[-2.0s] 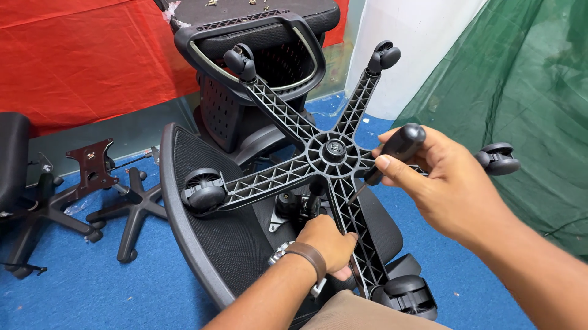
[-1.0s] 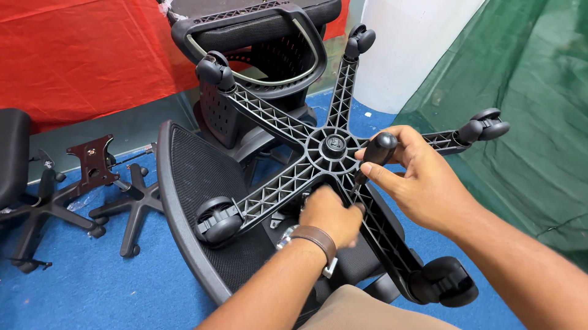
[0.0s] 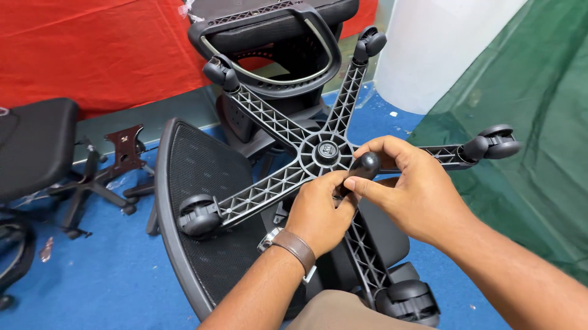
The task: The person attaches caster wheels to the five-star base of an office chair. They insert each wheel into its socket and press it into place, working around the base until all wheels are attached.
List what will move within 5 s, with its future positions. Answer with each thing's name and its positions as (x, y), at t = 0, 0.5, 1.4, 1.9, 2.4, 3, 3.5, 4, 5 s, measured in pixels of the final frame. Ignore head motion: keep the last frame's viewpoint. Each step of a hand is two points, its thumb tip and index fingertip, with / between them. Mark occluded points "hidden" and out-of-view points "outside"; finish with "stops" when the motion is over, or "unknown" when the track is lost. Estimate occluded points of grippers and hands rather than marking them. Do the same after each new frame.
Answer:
black-handled screwdriver: (356, 175) (358, 174) (350, 172) (353, 173) (357, 177) (364, 172) stops
left hand: (358, 195)/(358, 185) (361, 193)/(357, 190) (353, 191)/(350, 185) (359, 195)/(344, 186) (364, 198)/(354, 191) (363, 194)/(353, 183) (364, 194)/(353, 186) (369, 196)/(359, 184) (322, 197)/(298, 176)
right hand: (351, 184)/(358, 161) (364, 190)/(351, 165) (347, 184)/(337, 153) (348, 185)/(341, 158) (349, 191)/(351, 169) (347, 183)/(355, 166) (347, 177)/(361, 163) (349, 176)/(363, 163) (356, 171)/(357, 159)

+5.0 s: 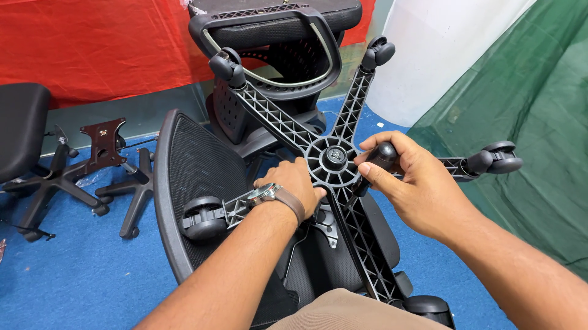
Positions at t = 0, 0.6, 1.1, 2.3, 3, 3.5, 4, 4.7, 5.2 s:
black-handled screwdriver: (373, 166) (373, 102) (368, 95) (361, 94) (368, 94) (373, 97) (366, 95) (373, 96) (361, 102)
left hand: (323, 195)/(298, 174) (348, 150)/(350, 133) (344, 145)/(348, 138) (366, 115)/(366, 98) (369, 129)/(367, 114) (368, 132)/(360, 122) (371, 133)/(359, 112) (354, 147)/(356, 121) (340, 162)/(341, 142)
right hand: (363, 167)/(363, 156) (364, 89)/(371, 70) (361, 82)/(368, 70) (357, 89)/(359, 64) (355, 81)/(366, 72) (362, 76)/(373, 79) (356, 77)/(377, 71) (369, 27)/(376, 50) (368, 27)/(371, 63)

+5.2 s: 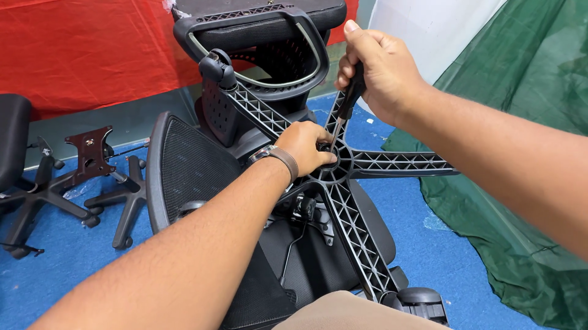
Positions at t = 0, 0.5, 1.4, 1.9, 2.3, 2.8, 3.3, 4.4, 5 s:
black-handled screwdriver: (349, 99) (350, 99) (354, 97) (350, 91) (350, 97) (350, 105) (346, 94) (348, 105) (339, 110)
left hand: (333, 160)/(333, 140) (330, 142)/(334, 134) (336, 144)/(337, 135) (350, 125)/(351, 113) (346, 126)/(350, 116) (349, 133)/(346, 110) (355, 126)/(345, 117) (351, 136)/(339, 126) (346, 140)/(333, 139)
right hand: (351, 24)/(356, 59) (355, 23)/(354, 62) (361, 25)/(358, 55) (339, 50)/(369, 67) (358, 102)/(342, 93) (342, 86)/(357, 79) (332, 97)/(356, 81) (335, 99)/(337, 89) (326, 113)/(316, 97)

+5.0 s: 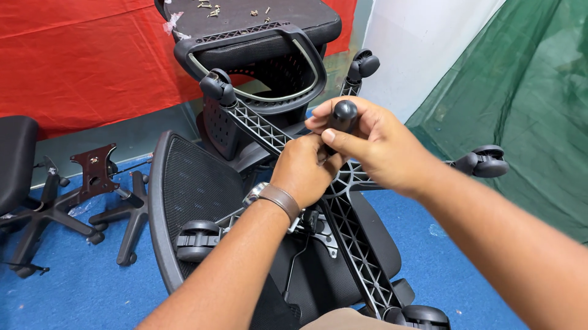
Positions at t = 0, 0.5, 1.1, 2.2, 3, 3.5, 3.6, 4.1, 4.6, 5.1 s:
black-handled screwdriver: (337, 126) (350, 126) (342, 108) (351, 104) (353, 110) (354, 117) (356, 117) (350, 109) (346, 112) (353, 116)
left hand: (345, 153)/(333, 153) (353, 152)/(341, 144) (345, 142)/(334, 133) (351, 139)/(338, 129) (351, 146)/(341, 136) (354, 144)/(341, 132) (353, 144)/(340, 134) (354, 145)/(336, 141) (353, 144)/(339, 137) (355, 146)/(345, 142)
right hand: (323, 131)/(313, 115) (323, 104)/(338, 121) (321, 96)/(330, 90) (339, 111)/(346, 105) (341, 116)/(340, 103) (334, 123)/(345, 116) (330, 125)/(343, 125) (336, 120)/(341, 106) (328, 119)/(336, 111) (339, 128)/(338, 113)

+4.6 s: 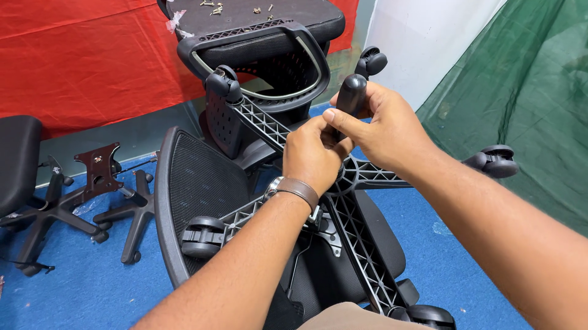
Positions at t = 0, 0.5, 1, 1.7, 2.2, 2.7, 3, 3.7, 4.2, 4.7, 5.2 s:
black-handled screwdriver: (346, 108) (354, 112) (352, 116) (349, 118) (353, 119) (359, 119) (353, 119) (350, 106) (347, 115) (349, 108) (349, 115)
left hand: (354, 141)/(340, 134) (356, 143)/(346, 139) (355, 143)/(348, 138) (351, 149)/(344, 141) (352, 147)/(345, 144) (356, 146)/(340, 138) (350, 148)/(341, 152) (337, 146)/(331, 146) (351, 141)/(342, 123) (350, 131)/(341, 121) (358, 142)/(341, 141)
right hand: (329, 116)/(337, 108) (340, 125)/(339, 110) (335, 128)/(333, 110) (334, 134)/(328, 112) (339, 134)/(336, 115) (336, 129)/(347, 117) (336, 130)/(339, 119) (337, 115)/(344, 92) (333, 121)/(342, 112) (334, 116)/(345, 101) (327, 115)/(341, 116)

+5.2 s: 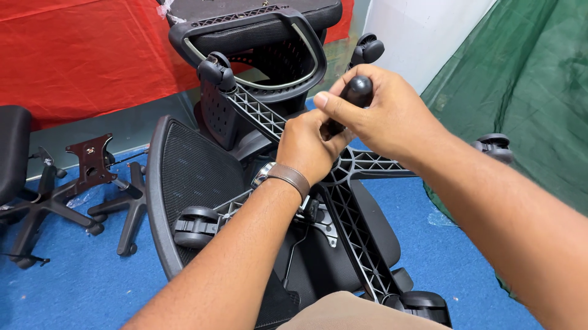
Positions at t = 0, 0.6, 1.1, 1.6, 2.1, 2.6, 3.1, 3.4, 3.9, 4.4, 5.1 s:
black-handled screwdriver: (346, 105) (353, 113) (334, 135) (338, 142) (332, 142) (336, 136) (335, 138) (329, 146) (331, 148) (334, 146) (337, 145)
left hand: (354, 132)/(337, 132) (310, 182)/(289, 171) (294, 198)/(288, 195) (307, 209)/(302, 209) (333, 163)/(327, 134) (340, 158)/(327, 153) (344, 162)/(328, 153) (335, 166)/(328, 158) (338, 169)/(330, 166) (341, 168)/(333, 162) (342, 170)/(331, 161)
right hand: (324, 104)/(337, 106) (343, 94)/(357, 95) (313, 145)/(326, 141) (320, 149)/(326, 148) (322, 157)/(330, 140) (325, 150)/(333, 139) (321, 148)/(329, 139) (316, 159)/(307, 130) (322, 162)/(313, 138) (325, 159)/(322, 139) (331, 156)/(325, 138)

